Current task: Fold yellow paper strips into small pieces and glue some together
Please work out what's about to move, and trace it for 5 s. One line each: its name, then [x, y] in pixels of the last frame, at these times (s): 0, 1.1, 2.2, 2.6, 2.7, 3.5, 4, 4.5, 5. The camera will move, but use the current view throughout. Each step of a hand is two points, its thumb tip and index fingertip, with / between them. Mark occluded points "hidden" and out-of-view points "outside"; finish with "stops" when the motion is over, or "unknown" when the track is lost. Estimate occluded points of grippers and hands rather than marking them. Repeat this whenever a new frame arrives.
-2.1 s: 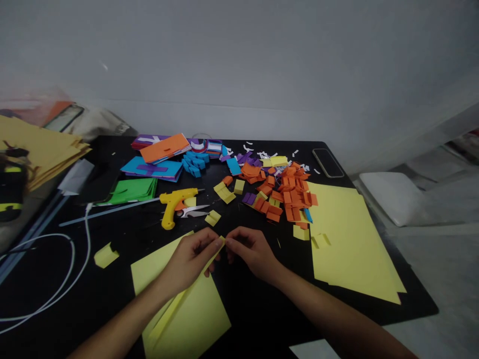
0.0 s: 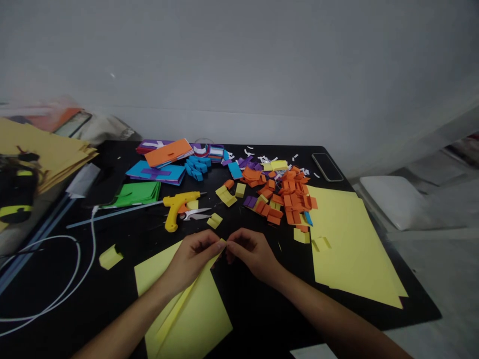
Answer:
long yellow paper strip: [190, 289] [197, 286] [203, 278] [211, 261] [214, 254] [191, 228] [202, 281] [203, 292] [201, 297]
left hand: [227, 242]/[223, 254] [230, 242]/[224, 253] [232, 245]/[225, 257] [228, 245]/[219, 256] [224, 245]/[215, 256] [170, 205]/[167, 195] [207, 229]/[196, 221] [227, 248]/[224, 241] [229, 247]/[225, 243]
right hand: [226, 244]/[228, 246] [229, 236]/[231, 241] [226, 240]/[229, 245] [236, 226]/[237, 232] [241, 221]/[242, 227] [226, 261]/[234, 259] [217, 271]/[218, 268] [226, 244]/[228, 250] [227, 243]/[228, 250]

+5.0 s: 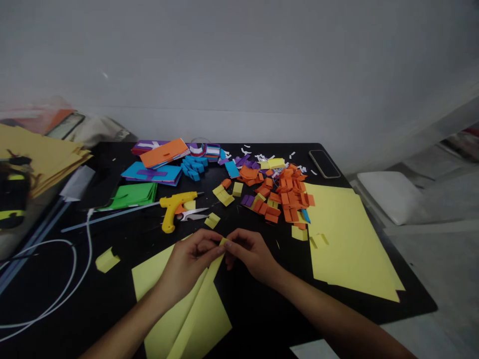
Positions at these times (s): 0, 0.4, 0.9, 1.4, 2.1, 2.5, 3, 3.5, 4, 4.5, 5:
long yellow paper strip: [199, 297] [194, 297] [192, 290] [193, 287] [193, 287] [193, 286] [201, 294] [210, 290] [223, 299] [238, 255] [227, 240]
left hand: [226, 247]/[222, 243] [224, 245]/[224, 241] [223, 246]/[227, 239] [221, 245]/[225, 240] [220, 244]/[224, 240] [220, 243]/[223, 239] [224, 244]/[220, 242] [223, 243]/[220, 251] [225, 240]/[218, 249] [217, 242]/[214, 246] [213, 239]/[213, 243]
right hand: [224, 242]/[226, 249] [225, 242]/[226, 249] [226, 239]/[226, 246] [226, 238]/[225, 244] [224, 240]/[229, 245] [227, 235]/[226, 247] [222, 241]/[226, 248] [221, 242]/[226, 250] [216, 253]/[222, 258] [221, 254]/[224, 262] [236, 238]/[234, 238]

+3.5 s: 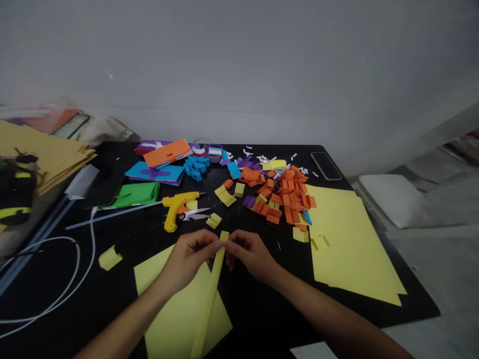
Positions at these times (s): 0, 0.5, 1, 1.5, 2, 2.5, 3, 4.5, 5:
long yellow paper strip: [212, 289] [225, 299] [239, 256] [229, 240] [230, 239] stops
left hand: [225, 243]/[221, 251] [227, 240]/[219, 249] [219, 242]/[216, 246] [214, 239]/[215, 243] [217, 244]/[225, 240] [214, 248]/[224, 245] [215, 249]/[223, 247] [215, 262]/[228, 247] [215, 262]/[227, 242]
right hand: [223, 242]/[227, 250] [218, 253]/[223, 258] [222, 254]/[225, 262] [237, 238]/[235, 239] [242, 241]/[234, 241] [240, 243]/[236, 246] [240, 243]/[237, 248] [244, 252]/[235, 247] [240, 256]/[230, 237]

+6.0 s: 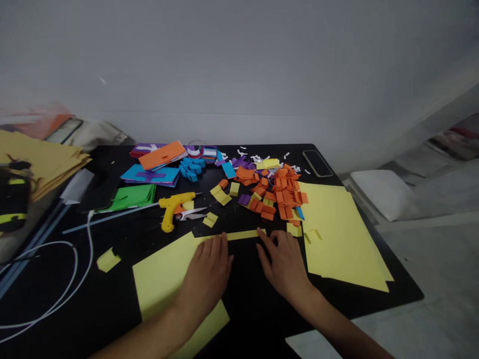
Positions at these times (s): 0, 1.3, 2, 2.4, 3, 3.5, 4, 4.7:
long yellow paper strip: [234, 235] [230, 237] [224, 237] [220, 238] [224, 239] [223, 241] [223, 247] [226, 259]
left hand: [226, 253]/[225, 234] [205, 254]/[205, 237] [203, 248]/[204, 241] [201, 224]/[199, 227] [199, 227]/[203, 223] [213, 234]/[218, 226] [226, 241]/[220, 244] [230, 257]/[212, 267]
right hand: [260, 244]/[258, 228] [253, 253]/[248, 234] [231, 237]/[225, 233] [235, 239]/[232, 239] [245, 238]/[238, 240] [223, 235]/[222, 237] [219, 243]/[223, 239] [250, 203]/[247, 208]

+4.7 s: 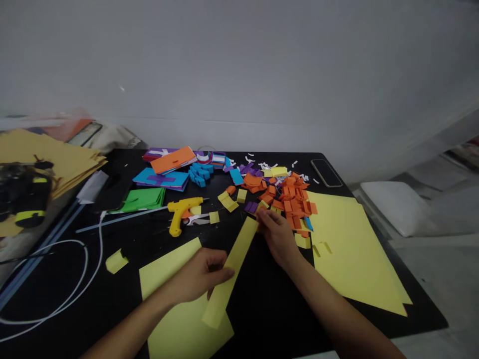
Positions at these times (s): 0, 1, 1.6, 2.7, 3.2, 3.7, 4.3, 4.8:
long yellow paper strip: [233, 267] [228, 258] [222, 244] [230, 239] [234, 237] [235, 238] [235, 240] [224, 255]
left hand: [237, 266]/[218, 275] [233, 261]/[221, 269] [227, 251]/[208, 269] [227, 247]/[216, 269] [233, 255]/[221, 265] [235, 257]/[221, 268] [232, 250]/[225, 270] [226, 245]/[222, 231]
right hand: [259, 211]/[255, 216] [235, 237]/[241, 218] [233, 245]/[229, 243] [237, 252]/[228, 245] [241, 231]/[241, 244] [242, 230]/[240, 241] [238, 233]/[240, 237] [229, 248]/[232, 234]

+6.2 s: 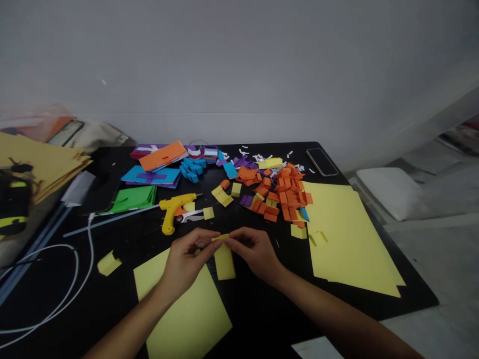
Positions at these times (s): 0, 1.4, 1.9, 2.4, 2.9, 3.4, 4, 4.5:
long yellow paper strip: [224, 257] [226, 263] [228, 268] [229, 267] [228, 265] [212, 243] [210, 237] [212, 235]
left hand: [219, 242]/[219, 237] [221, 243]/[221, 241] [221, 245]/[220, 247] [222, 242]/[218, 250] [221, 241]/[219, 248] [202, 228]/[201, 233] [192, 227]/[192, 230] [193, 227]/[194, 229]
right hand: [225, 240]/[225, 243] [224, 243]/[223, 246] [223, 245]/[223, 249] [222, 246]/[223, 251] [223, 248]/[222, 255] [221, 253]/[229, 248] [227, 239]/[234, 231] [230, 235]/[237, 228]

